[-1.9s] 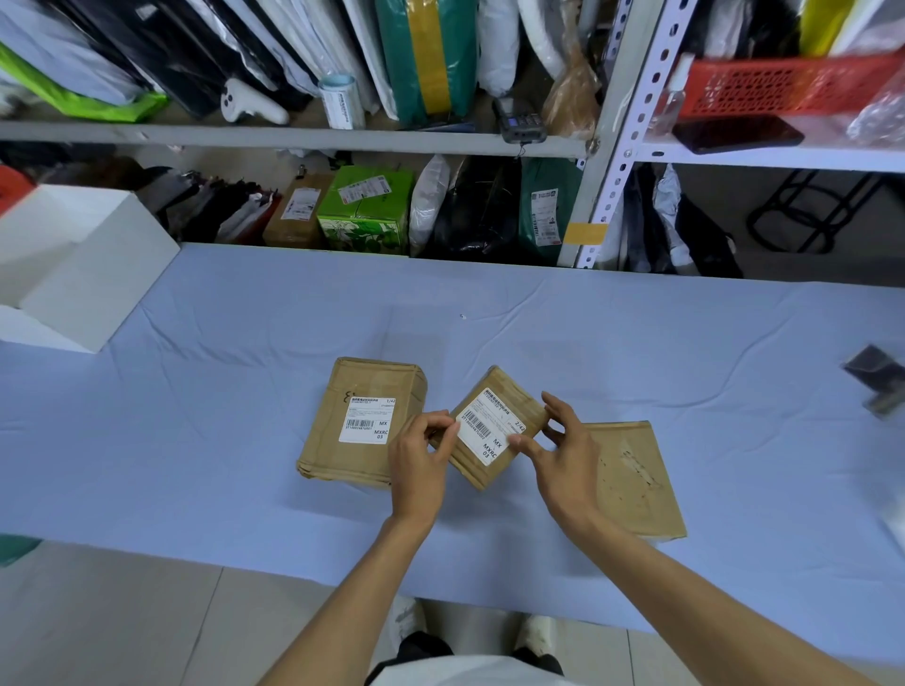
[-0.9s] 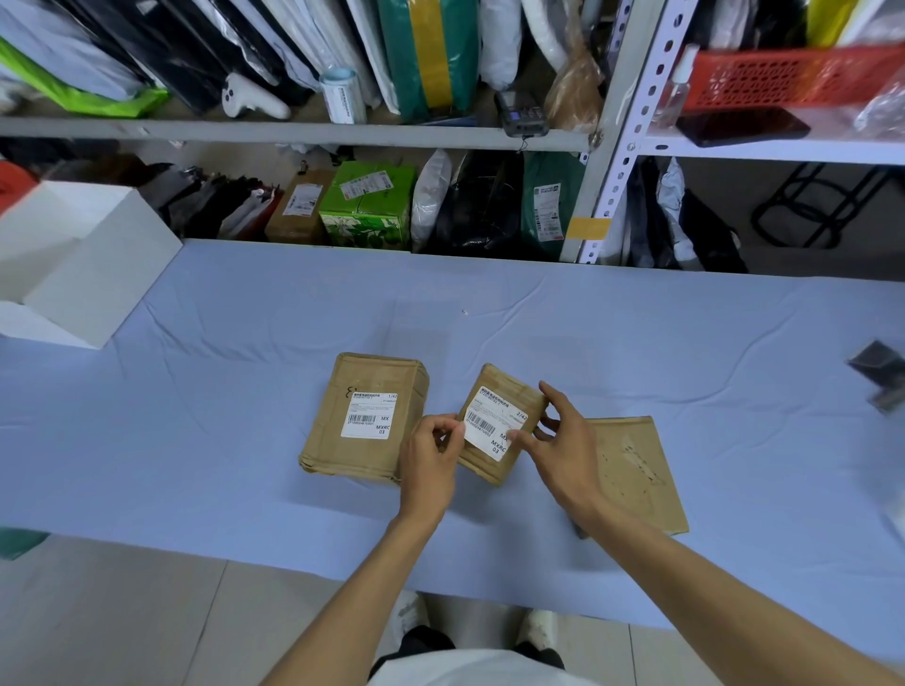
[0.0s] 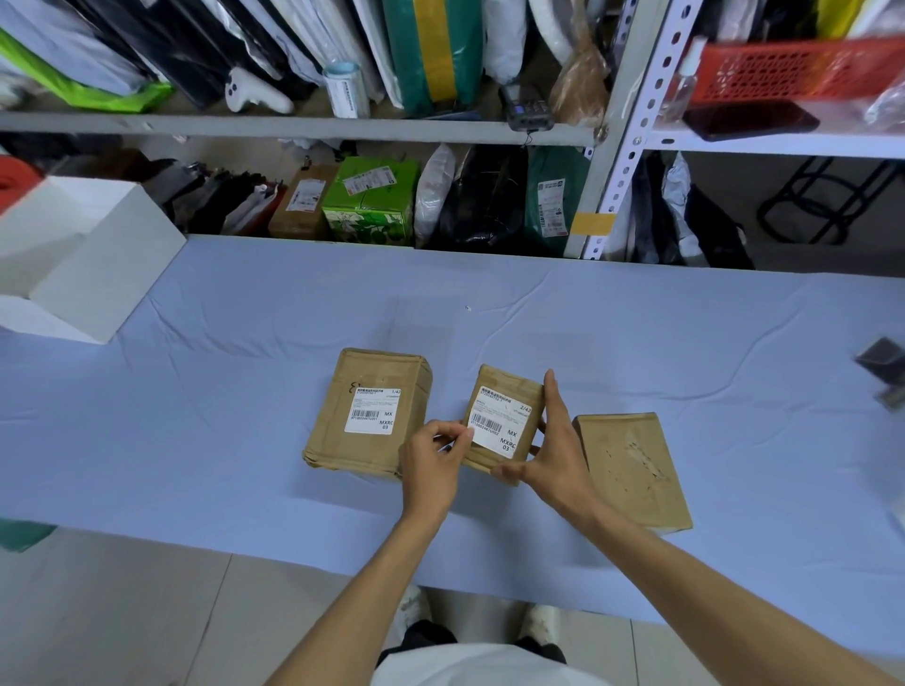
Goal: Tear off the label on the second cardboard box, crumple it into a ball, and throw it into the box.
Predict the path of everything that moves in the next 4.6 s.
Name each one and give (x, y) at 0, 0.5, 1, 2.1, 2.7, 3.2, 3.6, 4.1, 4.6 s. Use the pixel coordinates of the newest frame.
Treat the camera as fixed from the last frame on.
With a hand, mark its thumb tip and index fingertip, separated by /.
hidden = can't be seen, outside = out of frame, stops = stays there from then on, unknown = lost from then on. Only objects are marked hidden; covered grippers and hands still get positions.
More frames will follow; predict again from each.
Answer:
right hand: (492, 476)/(548, 371) (494, 482)/(541, 371) (500, 483)/(550, 373) (504, 481)/(535, 366) (504, 478)/(533, 364) (503, 475)/(532, 363) (500, 481)/(525, 369) (498, 486)/(522, 371) (502, 491)/(524, 377)

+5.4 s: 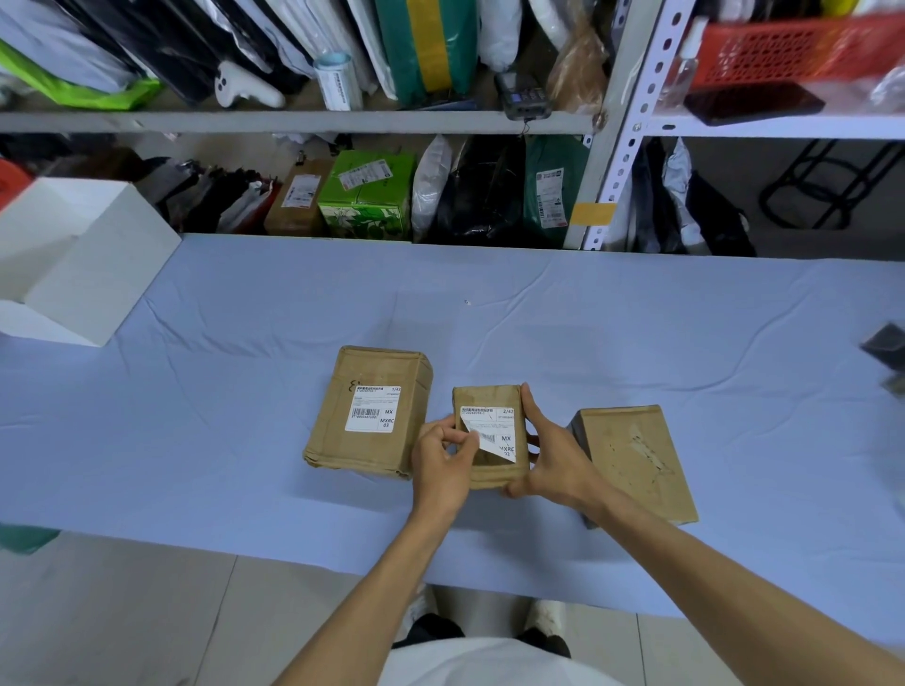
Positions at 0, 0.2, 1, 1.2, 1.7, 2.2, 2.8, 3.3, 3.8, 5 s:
right hand: (504, 495)/(525, 382) (504, 497)/(523, 383) (505, 496)/(530, 384) (505, 497)/(530, 384) (508, 501)/(533, 387) (504, 501)/(532, 388) (508, 505)/(520, 406) (508, 499)/(519, 418) (506, 499)/(520, 417) (514, 497)/(527, 419)

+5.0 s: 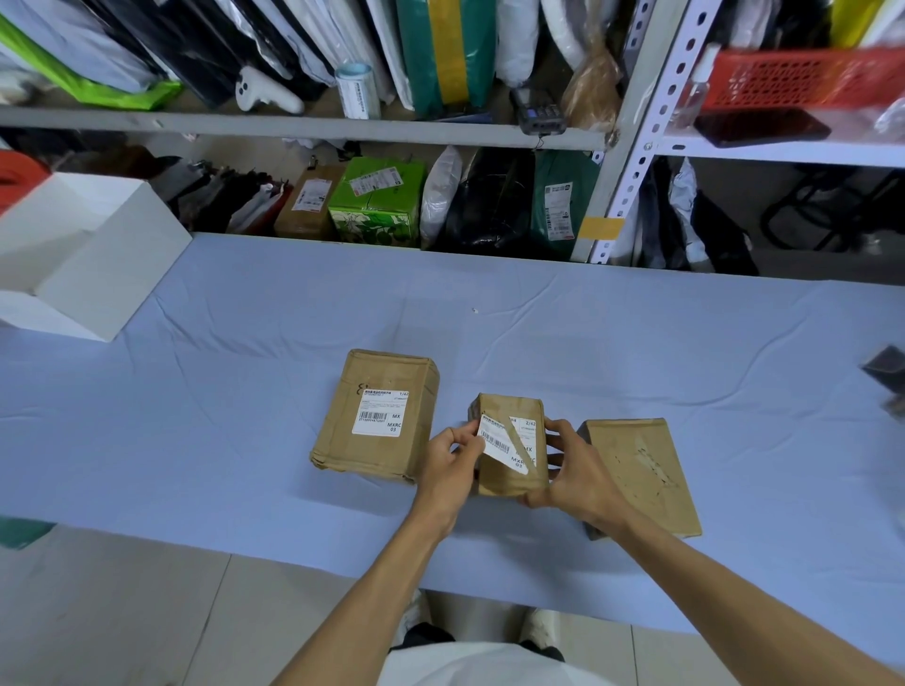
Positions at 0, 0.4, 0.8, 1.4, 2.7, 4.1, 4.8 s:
white shipping label: (501, 443) (505, 431) (480, 412) (478, 408) (456, 373) (451, 387) (466, 390)
left hand: (480, 436)/(487, 440) (474, 427)/(480, 437) (460, 417)/(455, 428) (469, 416)/(456, 423) (507, 437)/(490, 388) (492, 423)/(459, 392) (508, 439)/(503, 411)
right hand: (520, 505)/(534, 428) (523, 505)/(536, 425) (526, 503)/(534, 427) (523, 503)/(530, 424) (511, 491)/(549, 398) (496, 500)/(522, 409) (489, 496)/(534, 399)

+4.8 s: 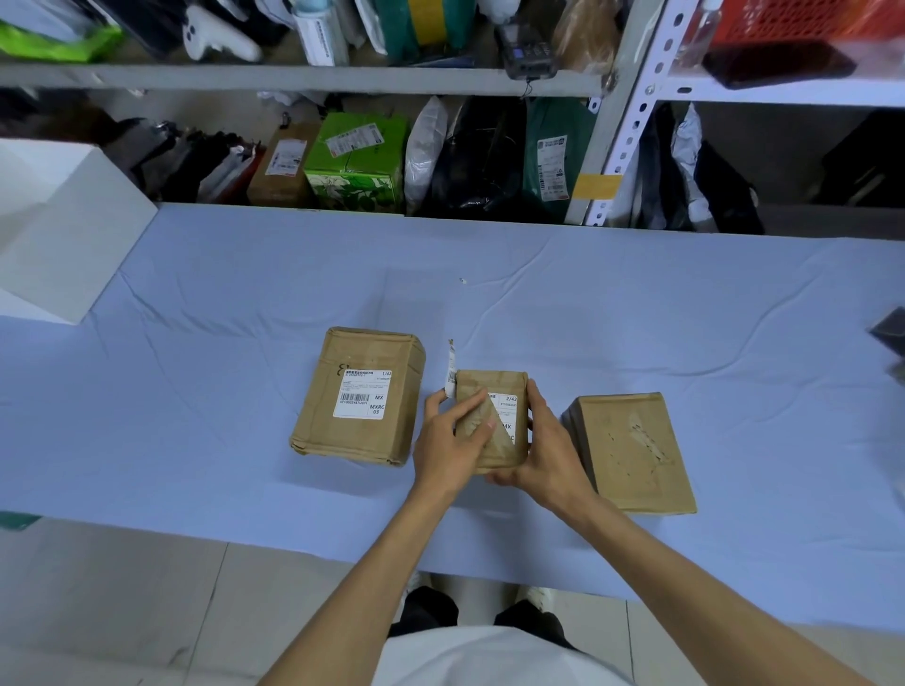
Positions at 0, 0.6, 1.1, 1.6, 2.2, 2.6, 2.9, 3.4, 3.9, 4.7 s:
left hand: (496, 419)/(491, 390) (488, 423)/(488, 400) (488, 405)/(479, 394) (496, 401)/(487, 396) (490, 396)/(486, 398) (497, 398)/(488, 394) (494, 394)/(490, 394) (496, 401)/(493, 401) stops

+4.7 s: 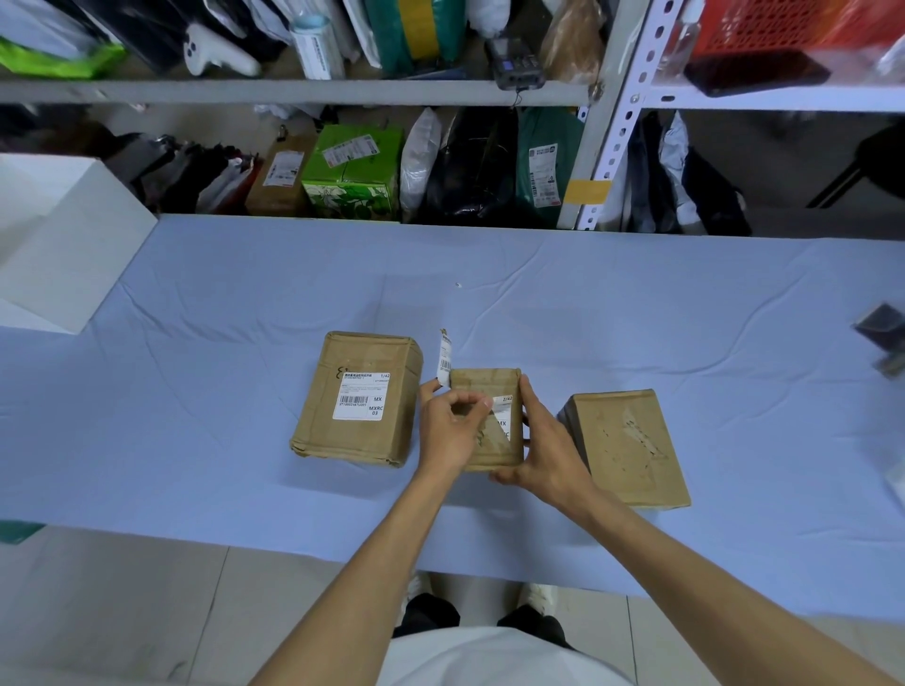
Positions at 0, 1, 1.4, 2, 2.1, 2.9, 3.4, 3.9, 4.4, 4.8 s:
left hand: (490, 401)/(486, 401) (487, 401)/(485, 401) (485, 401)/(483, 401) (486, 400)/(485, 403) (486, 402)/(485, 404) (471, 373)/(464, 376) (442, 387)/(433, 386) (473, 406)/(421, 342) (475, 425)/(423, 355) (468, 424)/(419, 363)
right hand: (486, 477)/(523, 368) (485, 477)/(525, 367) (487, 475)/(526, 369) (488, 474)/(531, 370) (489, 474)/(530, 369) (494, 469)/(541, 371) (488, 472)/(524, 376) (488, 472)/(553, 357) (499, 418)/(516, 380) (466, 444)/(510, 374)

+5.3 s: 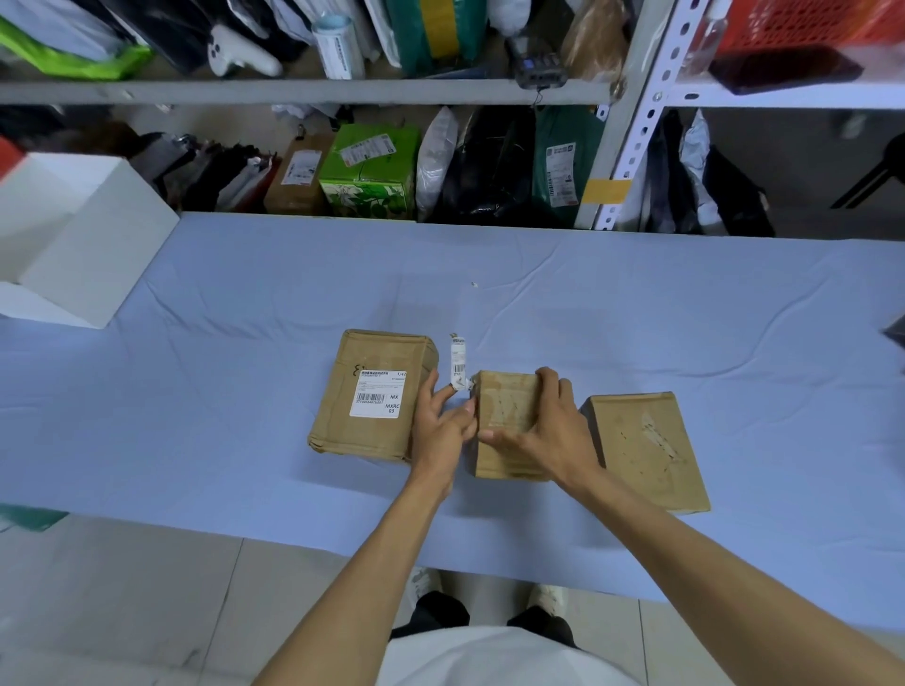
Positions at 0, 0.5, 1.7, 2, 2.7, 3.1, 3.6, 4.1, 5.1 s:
white shipping label: (458, 364) (457, 363) (468, 349) (474, 347) (489, 352) (505, 348) (497, 359) (502, 360) (494, 361)
left hand: (471, 408)/(437, 368) (477, 414)/(438, 369) (460, 364)/(453, 353) (470, 362)/(465, 343) (496, 353)/(491, 346) (497, 339)/(494, 333) (493, 366)/(485, 349) (497, 352)/(496, 349) (490, 353)/(494, 349)
right hand: (478, 430)/(531, 380) (485, 452)/(536, 365) (514, 376)/(520, 333) (482, 381)/(490, 337) (506, 360)/(499, 361) (519, 346)/(508, 343) (499, 361)/(498, 340) (504, 345)/(504, 349) (497, 363)/(495, 359)

